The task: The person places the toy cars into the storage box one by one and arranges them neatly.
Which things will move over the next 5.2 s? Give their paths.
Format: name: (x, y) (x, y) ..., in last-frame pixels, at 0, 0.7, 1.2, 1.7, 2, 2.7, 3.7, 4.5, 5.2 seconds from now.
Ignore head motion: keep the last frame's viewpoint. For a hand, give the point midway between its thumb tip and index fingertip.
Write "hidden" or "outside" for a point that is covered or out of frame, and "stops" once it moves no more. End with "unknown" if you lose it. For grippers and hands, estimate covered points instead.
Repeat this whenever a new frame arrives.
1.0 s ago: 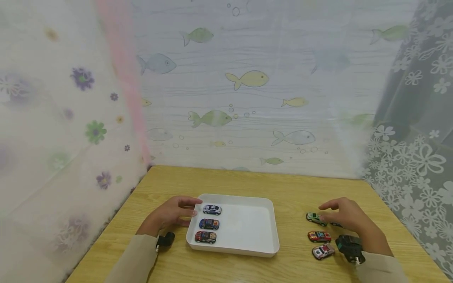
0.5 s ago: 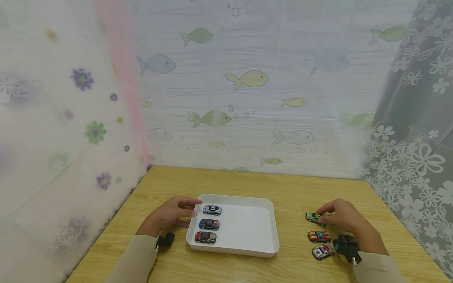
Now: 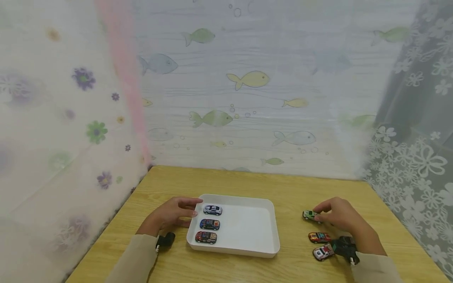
green toy car: (312, 217) (290, 206) (275, 204) (262, 208) (254, 210) (242, 214) (238, 217) stops
right hand: (311, 215) (288, 204) (274, 202) (260, 207) (252, 210) (240, 213) (237, 217) (258, 211) (299, 218)

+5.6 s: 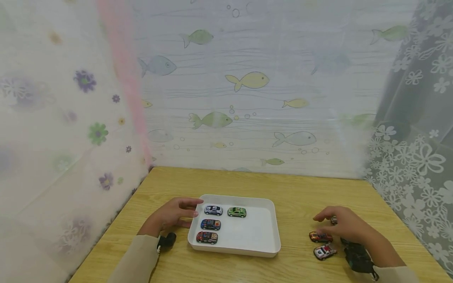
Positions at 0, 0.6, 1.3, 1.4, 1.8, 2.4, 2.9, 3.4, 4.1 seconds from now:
red and yellow toy car: (321, 237) (320, 237) (315, 229) (312, 227) (304, 222) (288, 216) (274, 213) (262, 214) (250, 217)
right hand: (312, 225) (317, 235) (311, 228) (309, 226) (301, 220) (285, 216) (272, 214) (260, 215) (246, 217)

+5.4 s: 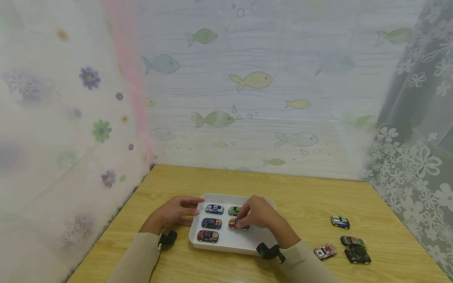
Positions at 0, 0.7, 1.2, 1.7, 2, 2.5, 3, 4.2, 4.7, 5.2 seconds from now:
white and red toy car: (326, 252) (326, 252) (326, 252) (326, 252) (326, 252) (326, 252) (326, 252) (322, 250) (319, 247) (311, 238)
right hand: (235, 224) (236, 225) (239, 219) (264, 215) (276, 215) (294, 222) (312, 231) (323, 249) (320, 247) (312, 238)

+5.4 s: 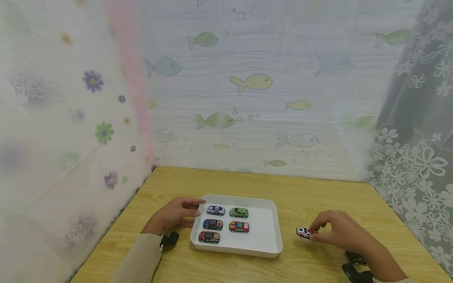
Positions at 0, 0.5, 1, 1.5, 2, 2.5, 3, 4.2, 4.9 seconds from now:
white and red toy car: (306, 233) (285, 223) (267, 221) (255, 224) (248, 229) (242, 235) (239, 239) stops
right hand: (306, 234) (285, 225) (268, 223) (256, 227) (249, 231) (244, 236) (240, 240) (242, 233) (284, 212)

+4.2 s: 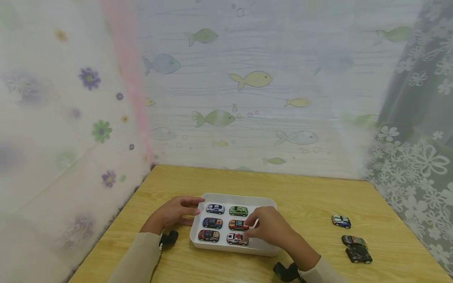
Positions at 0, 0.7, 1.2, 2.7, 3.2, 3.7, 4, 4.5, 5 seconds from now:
white, blue and green toy car: (341, 222) (341, 222) (341, 222) (339, 221) (330, 219) (317, 219) (323, 221) (314, 214) (299, 207)
right hand: (242, 232) (284, 211) (319, 203) (337, 218) (328, 217) (316, 218) (321, 219) (312, 214) (296, 208)

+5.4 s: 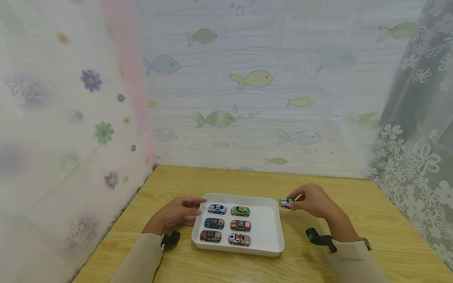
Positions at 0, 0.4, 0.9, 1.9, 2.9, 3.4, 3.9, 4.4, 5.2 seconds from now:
white, blue and green toy car: (287, 204) (277, 204) (266, 208) (264, 215) stops
right hand: (286, 204) (275, 203) (264, 207) (262, 213) (282, 204) (321, 217) (353, 228) (358, 237) (358, 241)

